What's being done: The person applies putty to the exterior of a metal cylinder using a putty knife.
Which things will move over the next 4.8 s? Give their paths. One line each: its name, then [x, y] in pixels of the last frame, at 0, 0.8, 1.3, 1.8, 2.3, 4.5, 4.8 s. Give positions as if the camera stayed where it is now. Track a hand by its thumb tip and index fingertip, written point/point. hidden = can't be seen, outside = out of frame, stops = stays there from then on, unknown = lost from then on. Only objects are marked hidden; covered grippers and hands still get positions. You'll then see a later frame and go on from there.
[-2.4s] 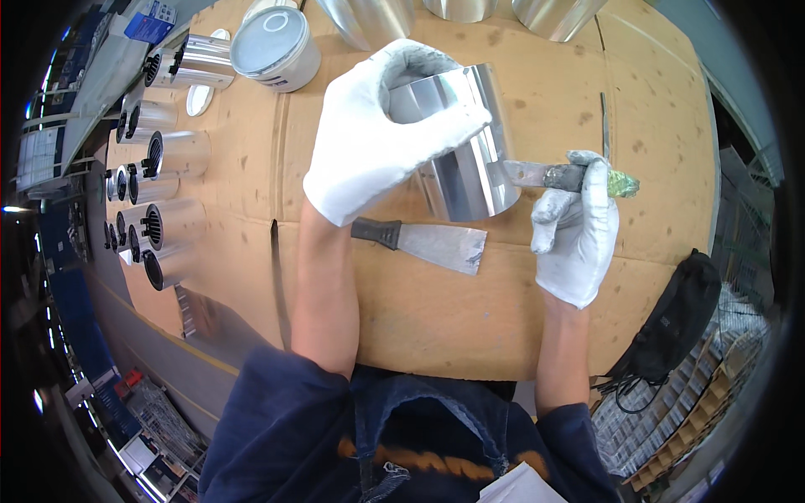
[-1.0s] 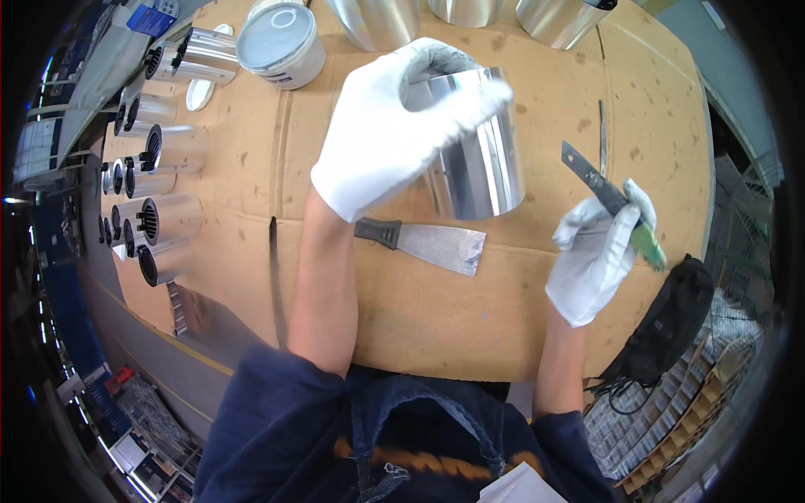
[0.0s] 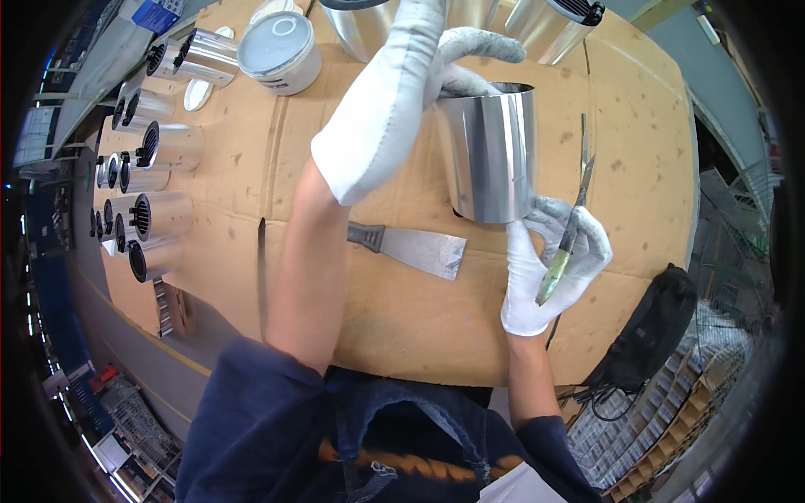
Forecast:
shiny metal cylinder with black end cap: [491, 153] [501, 157] [514, 155] [531, 153] [545, 234] [188, 193] [188, 193]
shiny metal cylinder with black end cap: [553, 26] [553, 26] [553, 26] [553, 26] [553, 26] [575, 15] [601, 47]
narrow putty knife with green handle: [569, 235] [566, 242] [578, 234] [590, 228] [601, 231] [592, 234] [604, 243]
left hand: outside/[500, 54] [517, 119]/[523, 65] outside/[565, 47] outside [579, 181]/[609, 93] [586, 23]/outside [605, 54]/outside
right hand: [509, 221]/[579, 213] [509, 226]/[576, 219] [531, 220]/[588, 212] [556, 212]/[600, 208] [572, 215]/[610, 208] [579, 223]/[601, 213] [598, 236]/[613, 221]

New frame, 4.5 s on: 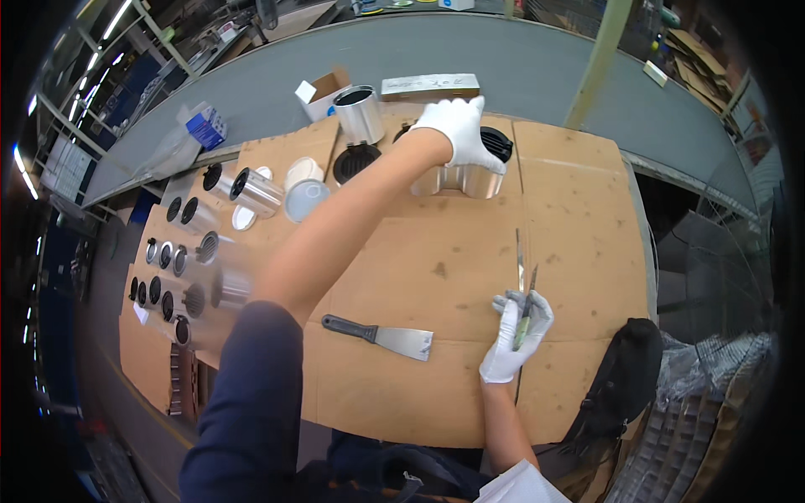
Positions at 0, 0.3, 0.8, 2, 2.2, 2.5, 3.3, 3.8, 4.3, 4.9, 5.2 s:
shiny metal cylinder with black end cap: [484, 163] [497, 181] [422, 249] [407, 245] [405, 240] [398, 243] [400, 249] [401, 252] [404, 257] [405, 259] [409, 264]
narrow putty knife with green handle: [526, 311] [536, 314] [533, 321] [482, 362] [493, 353] [500, 342] [478, 351] [504, 326] [501, 255] [481, 263] [477, 262]
left hand: [499, 162]/[477, 99] [508, 183]/[501, 132] [417, 263]/[406, 212] [388, 227]/[404, 220] [383, 219]/[401, 214] [375, 219]/[399, 209] unknown
right hand: [514, 306]/[531, 294] [528, 311]/[542, 297] [538, 319]/[534, 304] [477, 362]/[484, 351] [502, 347]/[503, 341] [519, 330]/[509, 328] [479, 344]/[480, 341] [521, 314]/[511, 310] [515, 261]/[502, 247] [501, 265]/[487, 248] [495, 266]/[481, 250]

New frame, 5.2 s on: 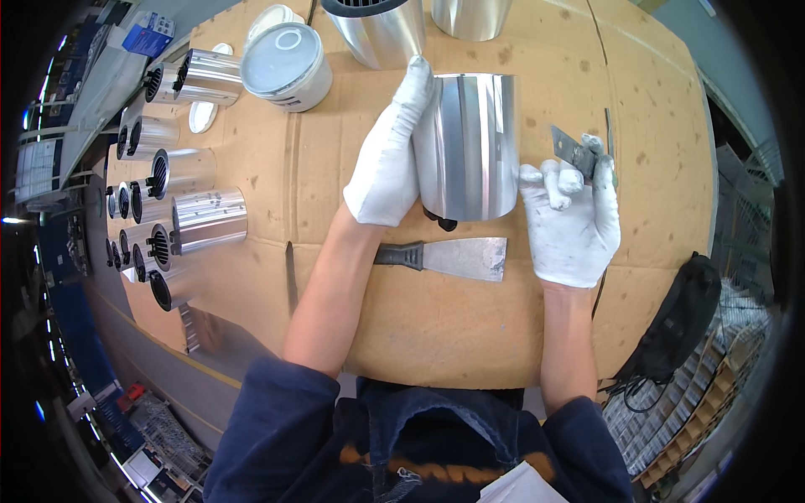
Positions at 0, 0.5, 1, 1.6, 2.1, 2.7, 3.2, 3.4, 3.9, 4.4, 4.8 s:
narrow putty knife with green handle: [582, 157] [585, 161] [591, 162] [589, 169] [589, 167] [573, 164] [558, 161] [557, 164] [560, 162] [564, 165] [561, 159]
left hand: [411, 64]/[465, 79] [437, 75]/[480, 97] [438, 72]/[470, 100] [466, 108]/[475, 94] [430, 77]/[475, 90] [400, 71]/[455, 85] [406, 73]/[462, 89] [400, 72]/[459, 86] [401, 78]/[462, 90] [404, 73]/[461, 89] [411, 76]/[461, 88]
right hand: [608, 169]/[593, 142] [610, 171]/[595, 145] [615, 170]/[602, 144] [608, 171]/[597, 146] [611, 175]/[597, 150] [599, 169]/[578, 142] [582, 160]/[563, 139] [580, 160]/[562, 139] [578, 160]/[563, 140] [585, 163]/[570, 143] [584, 160]/[564, 140]

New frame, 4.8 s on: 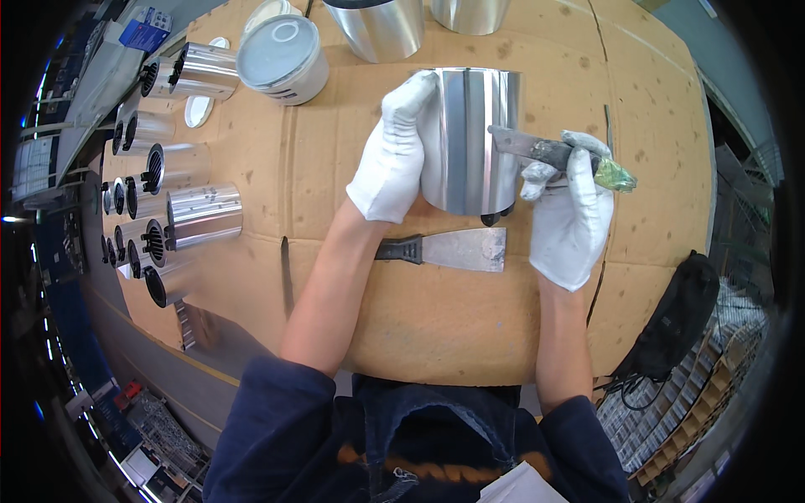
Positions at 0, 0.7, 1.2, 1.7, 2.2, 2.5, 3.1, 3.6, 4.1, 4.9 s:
shiny metal cylinder with black end cap: [469, 142] [462, 137] [456, 132] [453, 126] [455, 128] [454, 126] [457, 130] [459, 131] [460, 132] hidden
narrow putty knife with green handle: [562, 156] [581, 154] [607, 183] [572, 268] [563, 279] [578, 271] [577, 145] [557, 141] stops
left hand: [412, 69]/[462, 82] [461, 85]/[462, 84] [433, 71]/[453, 73] [416, 59]/[444, 53] [418, 61]/[445, 54] [420, 60]/[448, 55] [428, 71]/[452, 70] [436, 76]/[456, 71] [439, 76]/[456, 72] unknown
right hand: [585, 157]/[566, 136] [602, 163]/[590, 141] [635, 192]/[618, 167] [577, 278]/[580, 254] [561, 285]/[565, 264] [597, 273]/[589, 254] [620, 128]/[587, 119] [582, 123]/[564, 118] [580, 126]/[565, 121] [578, 132]/[568, 126]

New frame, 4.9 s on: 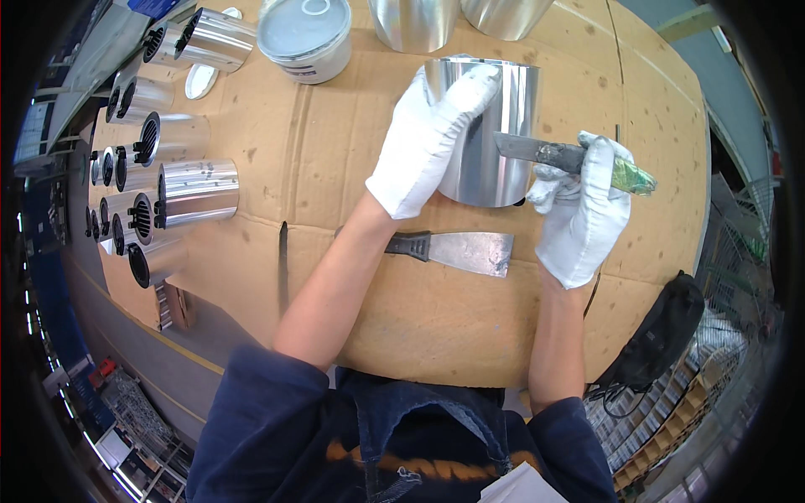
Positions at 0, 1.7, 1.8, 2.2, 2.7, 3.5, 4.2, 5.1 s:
shiny metal cylinder with black end cap: hidden [483, 133] [483, 133] [482, 132] [480, 152] [467, 150] [473, 148] [475, 149]
narrow putty knife with green handle: [575, 160] [578, 160] [581, 164] [574, 162] [612, 190] [561, 189] [566, 188] [604, 147]
right hand: [597, 148]/[587, 141] [596, 149]/[589, 142] [597, 151]/[590, 145] [601, 151]/[589, 144] [657, 207]/[634, 176] [582, 203]/[583, 174] [589, 198]/[589, 174] [629, 170]/[615, 139]

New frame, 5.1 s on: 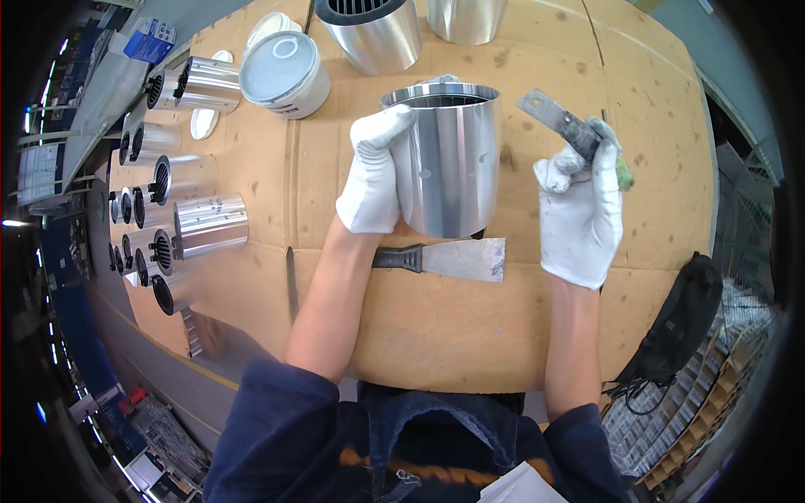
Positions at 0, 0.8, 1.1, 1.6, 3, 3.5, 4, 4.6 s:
narrow putty knife with green handle: [579, 136] [548, 136] [577, 130] [565, 138] [556, 134] [568, 133] [584, 132] [612, 150]
left hand: [401, 104]/[446, 88] [409, 110]/[446, 98] [413, 110]/[450, 91] [416, 113]/[447, 92] [418, 118]/[451, 94] [419, 117]/[454, 94] [418, 115]/[449, 96] [427, 93]/[451, 81]
right hand: [608, 156]/[590, 125] [573, 146]/[556, 121] [604, 152]/[592, 119] [598, 119]/[564, 115] [587, 117]/[555, 113] [604, 121]/[569, 113] [620, 122]/[583, 115] [643, 147]/[610, 136]

